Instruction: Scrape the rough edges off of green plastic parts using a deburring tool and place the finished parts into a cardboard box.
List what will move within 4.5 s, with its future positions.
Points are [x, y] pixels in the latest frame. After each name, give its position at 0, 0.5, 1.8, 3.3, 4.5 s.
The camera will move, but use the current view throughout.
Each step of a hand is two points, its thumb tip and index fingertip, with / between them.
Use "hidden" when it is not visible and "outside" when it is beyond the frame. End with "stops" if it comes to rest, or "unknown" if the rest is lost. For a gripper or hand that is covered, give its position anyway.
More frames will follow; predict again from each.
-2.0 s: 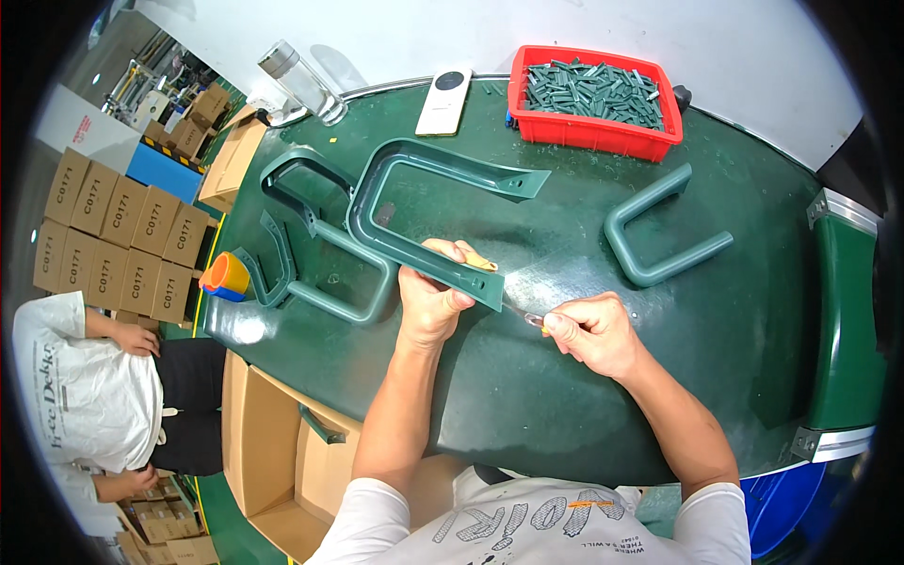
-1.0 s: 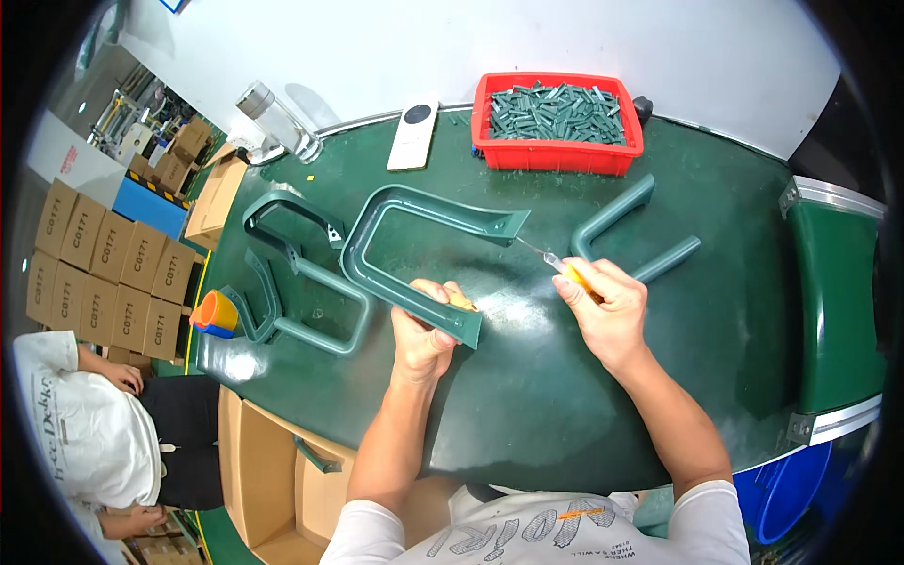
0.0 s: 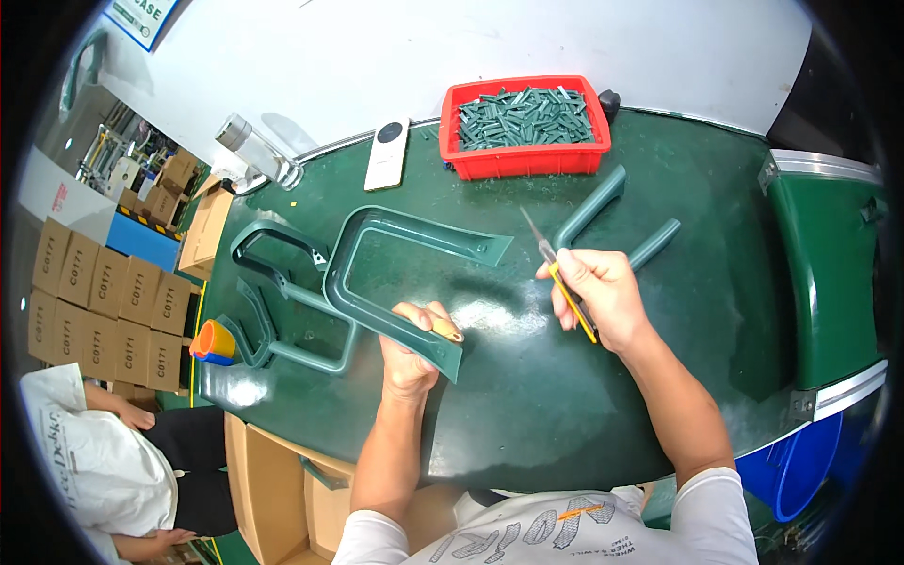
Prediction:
green U-shaped plastic part: [342, 256] [340, 254] [401, 228] [379, 476] [345, 488]
yellow-handled deburring knife: [564, 288] [560, 305] [564, 326] [573, 305] [595, 238]
left hand: [436, 372]/[426, 322] [430, 371]/[425, 323] [480, 311]/[462, 291] [341, 489]/[334, 494] [284, 474]/[269, 466]
right hand: [562, 253]/[544, 281] [552, 265]/[548, 307] [559, 278]/[554, 315] [565, 259]/[557, 288] [573, 249]/[585, 231]

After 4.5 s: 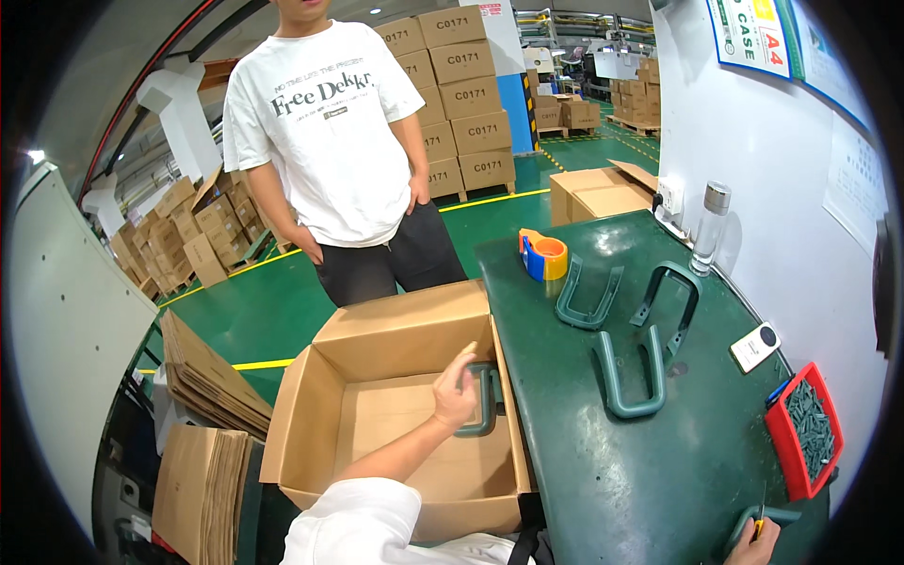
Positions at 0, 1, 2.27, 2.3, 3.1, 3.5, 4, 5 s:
green U-shaped plastic part: [740, 527] [693, 515] [757, 492] [756, 492] [705, 495] [688, 495] [773, 419] [775, 416]
yellow-handled deburring knife: [759, 527] [722, 537] hidden hidden [786, 489] [718, 508] [756, 506] [743, 511]
left hand: [466, 370]/[471, 354] [710, 440]/[707, 444] [729, 499]/[736, 462] [727, 506]/[739, 467] [717, 424]/[714, 423] [717, 435]/[721, 409] [712, 489]/[727, 469] [719, 497]/[725, 476]
right hand: [750, 519]/[760, 518] [718, 515]/[728, 500] [737, 492]/[731, 496] [736, 494]/[730, 499] [788, 467]/[788, 470] [720, 483]/[710, 491] [758, 483]/[748, 487] [732, 502]/[728, 507]

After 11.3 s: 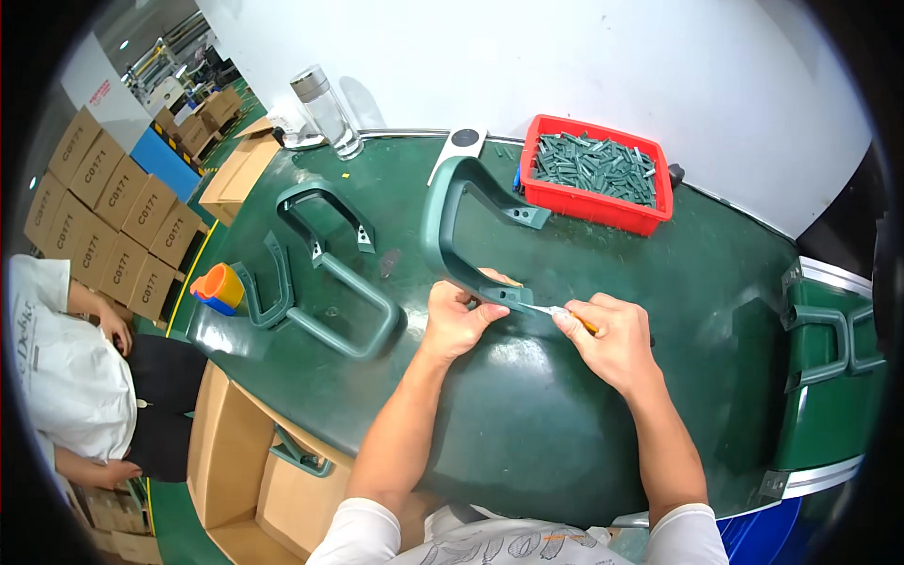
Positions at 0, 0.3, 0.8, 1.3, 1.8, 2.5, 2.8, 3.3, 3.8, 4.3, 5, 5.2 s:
green U-shaped plastic part: [439, 209] [446, 206] [452, 205] [527, 211] [518, 219] [516, 216] [515, 214] [508, 216] [504, 215] [484, 207] [395, 208] [397, 208]
yellow-handled deburring knife: [583, 323] [576, 321] [580, 314] [608, 302] [613, 298] [614, 298] [613, 297] [613, 301] [609, 299] [613, 314] [577, 335] [575, 336]
left hand: [514, 307]/[509, 289] [516, 307]/[512, 289] [521, 310]/[518, 292] [553, 327]/[543, 302] [556, 329]/[550, 301] [559, 330]/[550, 301] [559, 329]/[551, 299] [558, 327]/[552, 295] [554, 322]/[551, 290] [546, 313]/[540, 281] [492, 321]/[483, 275] [495, 320]/[486, 275]
right hand: [563, 317]/[569, 313] [559, 315]/[569, 311] [567, 309]/[576, 307] [579, 298]/[575, 305] [583, 298]/[580, 306] [584, 296]/[582, 306] [584, 298]/[582, 306] [583, 298]/[581, 307] [580, 298]/[581, 308] [579, 310]/[577, 316] [549, 328]/[559, 327] [548, 329]/[557, 328]

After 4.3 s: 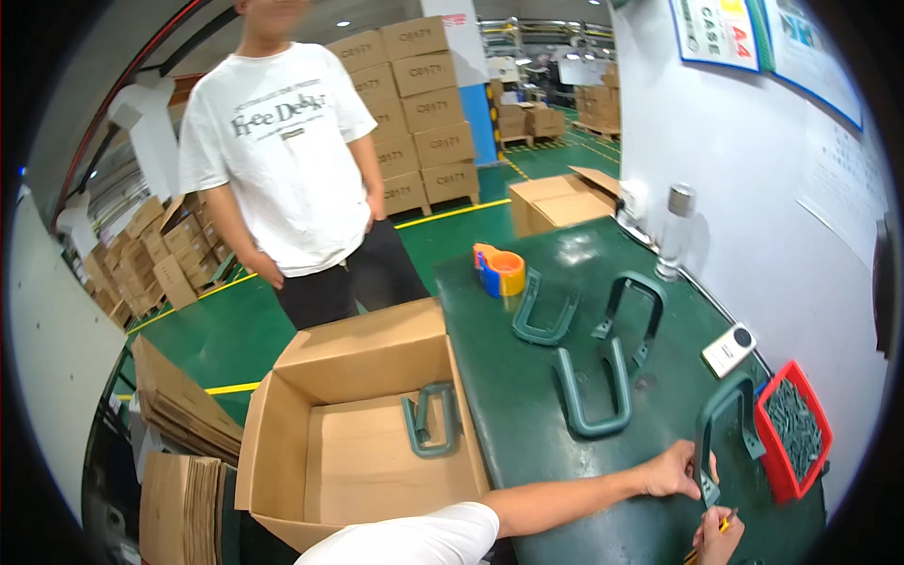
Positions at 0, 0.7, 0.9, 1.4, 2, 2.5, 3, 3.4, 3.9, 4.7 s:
green U-shaped plastic part: [722, 397] [691, 356] [691, 357] [698, 368] [700, 364] [700, 364] [691, 362] [696, 365] stops
yellow-handled deburring knife: [723, 525] [701, 521] [700, 521] [706, 518] [697, 518] [686, 521] [699, 514] [708, 509] stops
left hand: [693, 494]/[708, 472] [677, 473]/[693, 441] [678, 475]/[694, 442] [679, 483]/[696, 452] [677, 486]/[694, 456] [678, 485]/[696, 454] [687, 464]/[693, 436] [688, 467]/[694, 438] stops
right hand: [711, 507]/[705, 511] [696, 504]/[696, 508] [694, 504]/[694, 509] [701, 501]/[700, 507] [703, 504]/[682, 523] [691, 507]/[674, 529] [686, 509]/[691, 501] [700, 501]/[709, 495] stops

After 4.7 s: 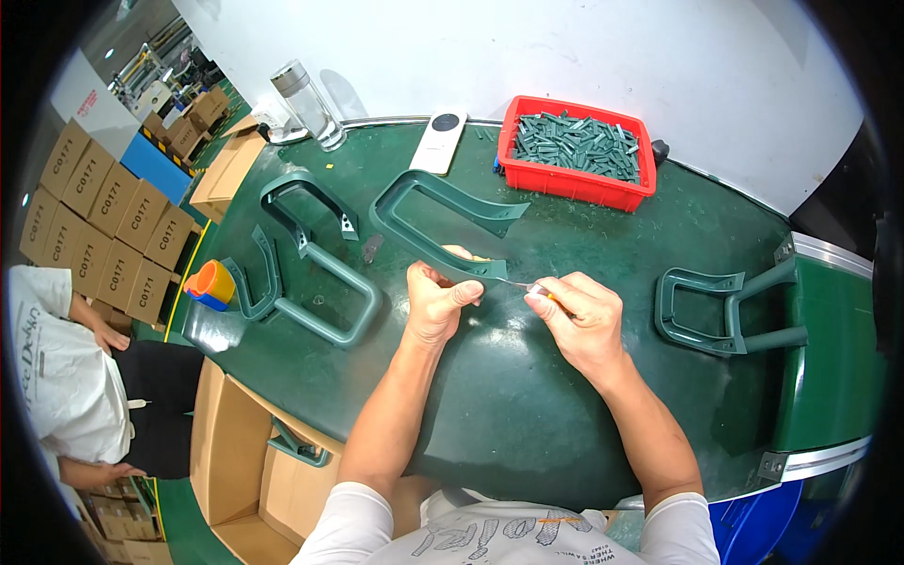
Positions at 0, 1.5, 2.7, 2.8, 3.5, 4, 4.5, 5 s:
green U-shaped plastic part: [390, 195] [405, 192] [402, 193] [404, 198] [408, 189] [411, 189] [460, 201] [437, 198]
yellow-handled deburring knife: [551, 298] [590, 275] [586, 274] [584, 271] [594, 294] [597, 294] [596, 300] [613, 292]
left hand: [481, 285]/[469, 256] [481, 319]/[479, 276] [478, 317]/[472, 275] [479, 316]/[471, 276] [473, 330]/[473, 285] [475, 332]/[474, 283] [518, 301]/[511, 277] [490, 321]/[459, 290]
right hand: [532, 299]/[540, 286] [571, 262]/[574, 256] [568, 266]/[574, 264] [568, 268]/[575, 267] [593, 246]/[576, 267] [589, 250]/[577, 277] [579, 260]/[573, 276] [599, 242]/[585, 240]

